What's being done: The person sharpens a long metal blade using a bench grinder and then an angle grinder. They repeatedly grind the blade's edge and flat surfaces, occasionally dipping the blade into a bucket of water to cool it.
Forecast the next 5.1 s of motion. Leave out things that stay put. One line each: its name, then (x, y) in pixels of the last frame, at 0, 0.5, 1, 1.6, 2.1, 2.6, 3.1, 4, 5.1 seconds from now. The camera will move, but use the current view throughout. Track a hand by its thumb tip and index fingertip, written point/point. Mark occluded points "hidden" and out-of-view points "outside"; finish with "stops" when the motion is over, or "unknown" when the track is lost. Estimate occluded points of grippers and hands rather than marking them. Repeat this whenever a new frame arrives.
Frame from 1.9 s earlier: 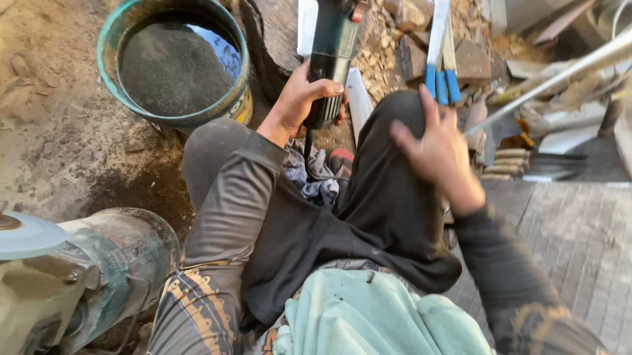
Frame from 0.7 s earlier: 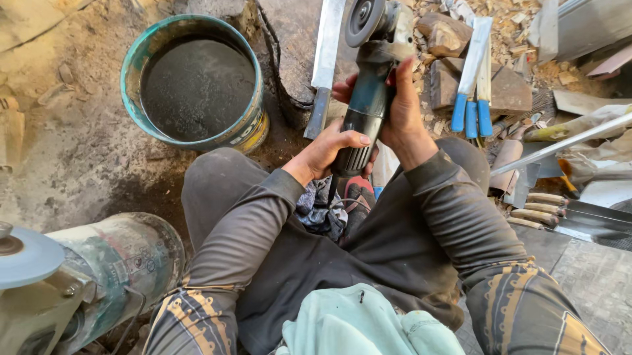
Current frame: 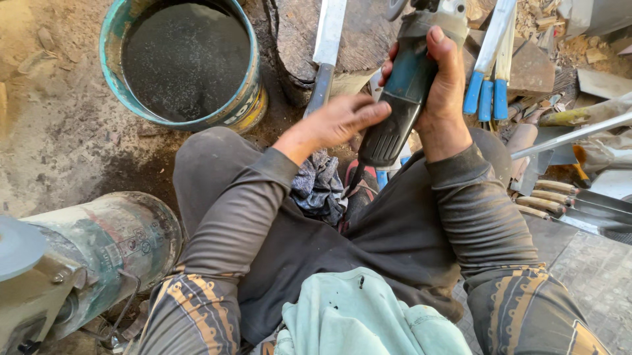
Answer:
corded angle grinder: (411, 71) (397, 70) (348, 116) (340, 124) (363, 92) (362, 100) (370, 75) (330, 135) (316, 115)
long blade with black handle: (329, 37) (324, 58) (318, 98) (302, 116) (310, 102) (314, 102) (314, 99) (294, 119) (295, 120)
left hand: (384, 108)/(374, 112) (311, 130)/(295, 119) (294, 154)/(288, 139) (288, 149)/(283, 139) (285, 149)/(282, 140) (285, 151)/(281, 140) (285, 151)/(280, 141) (282, 152)/(279, 143) (278, 154)/(275, 142)
right hand: (443, 32)/(407, 35) (373, 77)/(414, 31) (337, 132)/(355, 88) (340, 131)/(358, 88) (346, 113)/(368, 85) (350, 118)/(377, 75) (358, 91)/(380, 69) (326, 148)/(338, 105) (306, 134)/(318, 86)

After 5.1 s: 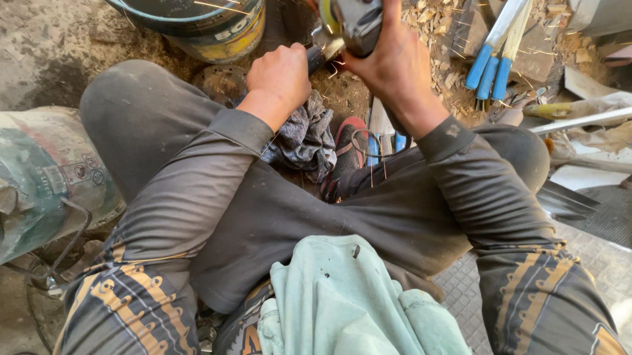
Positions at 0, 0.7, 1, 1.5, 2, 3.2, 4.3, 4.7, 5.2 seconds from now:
corded angle grinder: (361, 35) (384, 26) (373, 37) (454, 36) (369, 22) hidden outside (371, 63) outside
long blade with black handle: (329, 39) (336, 33) (332, 33) (357, 14) (333, 30) (350, 15) (345, 29) (339, 39) (343, 36)
left hand: (296, 79)/(293, 65) (301, 83)/(295, 69) (302, 84)/(294, 70) (298, 88)/(291, 73) (292, 97)/(283, 83) (287, 99)/(284, 90) (281, 111)/(275, 96) stops
right hand: (341, 59)/outside (372, 50)/(407, 7) (361, 64)/(396, 10) outside (359, 53)/outside unknown

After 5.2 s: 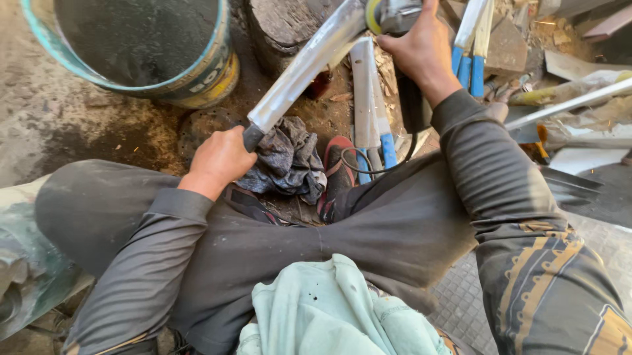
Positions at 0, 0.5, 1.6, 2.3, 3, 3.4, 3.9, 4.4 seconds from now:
corded angle grinder: (401, 22) (347, 47) (356, 26) outside (387, 24) (416, 9) (387, 21) (365, 32)
long blade with black handle: (296, 77) (285, 60) (289, 58) (308, 63) stops
left hand: (249, 155)/(244, 142) (241, 139)/(240, 130) (269, 137)/(253, 125) (269, 143)/(256, 133) stops
right hand: (381, 41)/outside (345, 73)/(352, 42) (330, 79)/(336, 23) (385, 18)/outside (368, 49)/(408, 0) (394, 22)/outside (367, 45)/outside (354, 59)/(385, 8)

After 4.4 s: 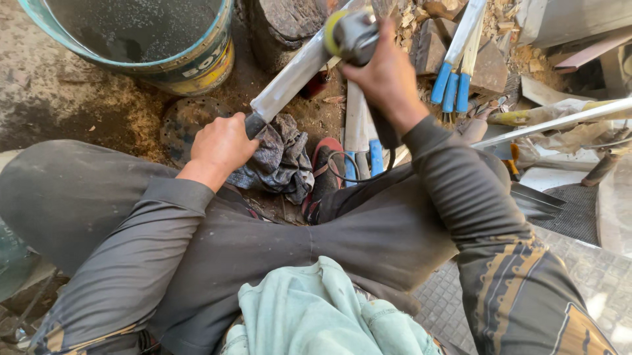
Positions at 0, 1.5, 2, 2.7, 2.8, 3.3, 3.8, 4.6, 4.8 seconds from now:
corded angle grinder: (358, 44) (301, 84) (370, 20) (316, 87) (327, 71) (291, 103) (353, 40) (368, 27) (388, 66)
long blade with black handle: (298, 71) (271, 94) (293, 73) (276, 93) (282, 85) (265, 105) (287, 74) (292, 72) (293, 70)
left hand: (256, 143)/(241, 130) (247, 133)/(240, 124) (269, 141)/(248, 129) (258, 136)/(247, 129) stops
right hand: (346, 69)/(379, 24) (295, 107)/(315, 51) (350, 42)/outside (308, 112)/(327, 60) (315, 96)/(340, 46) (287, 124)/(302, 69) (336, 60)/(366, 20) (352, 43)/(384, 5) (370, 14)/(391, 12)

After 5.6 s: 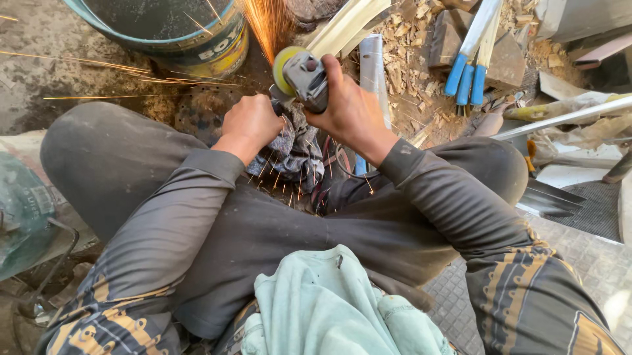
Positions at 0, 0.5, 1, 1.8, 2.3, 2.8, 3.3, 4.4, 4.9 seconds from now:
corded angle grinder: (311, 87) (404, 7) outside (377, 8) (412, 0) (412, 11) (420, 17) (480, 49) (405, 12)
long blade with black handle: (318, 51) (322, 57) (319, 57) (314, 57) (321, 58) (322, 59) (321, 63) (332, 74) (322, 57)
left hand: (278, 120)/(265, 114) (280, 123)/(268, 116) (281, 126)/(266, 121) (278, 124)/(265, 118) (281, 127)/(267, 122) (282, 130)/(266, 129) (283, 132)/(267, 129) (276, 137)/(266, 130) (283, 122)/(265, 125)
right hand: (310, 111)/(332, 51) (385, 17)/outside (392, 3)/(414, 0) (366, 32)/outside (394, 19)/outside (391, 27)/outside (399, 36)/(444, 0) outside (393, 26)/outside

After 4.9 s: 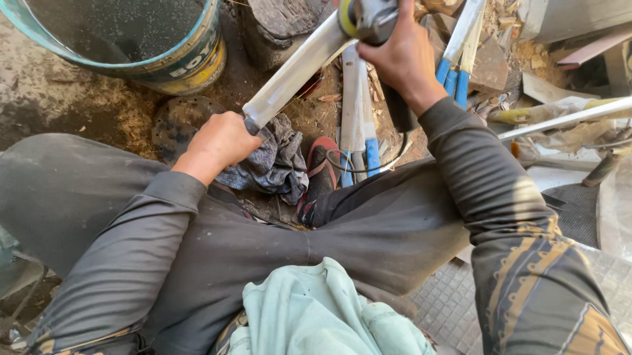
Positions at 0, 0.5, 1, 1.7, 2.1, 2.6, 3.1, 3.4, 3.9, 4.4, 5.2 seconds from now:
corded angle grinder: (376, 26) (380, 11) (312, 71) (380, 14) (311, 80) (317, 83) (395, 55) (380, 69) (299, 95) (298, 98) (366, 43)
long blade with black handle: (295, 73) (296, 69) (277, 89) (296, 72) (275, 98) (280, 94) (295, 71) (295, 81) (269, 104) (267, 106) (296, 78)
left hand: (258, 141)/(241, 144) (257, 140)/(243, 133) (255, 140)/(243, 134) (259, 140)/(245, 134) (255, 137)/(249, 134) (256, 138)/(248, 133) (257, 140)/(244, 134) stops
right hand: (365, 39)/outside (360, 30)/(385, 11) (313, 96)/(331, 36) (364, 27)/outside (307, 104)/(326, 52) (313, 107)/(334, 52) (376, 13)/(398, 2) (360, 29)/(384, 4) (292, 117)/(313, 66) (293, 119)/(313, 66) (349, 63)/(388, 22)

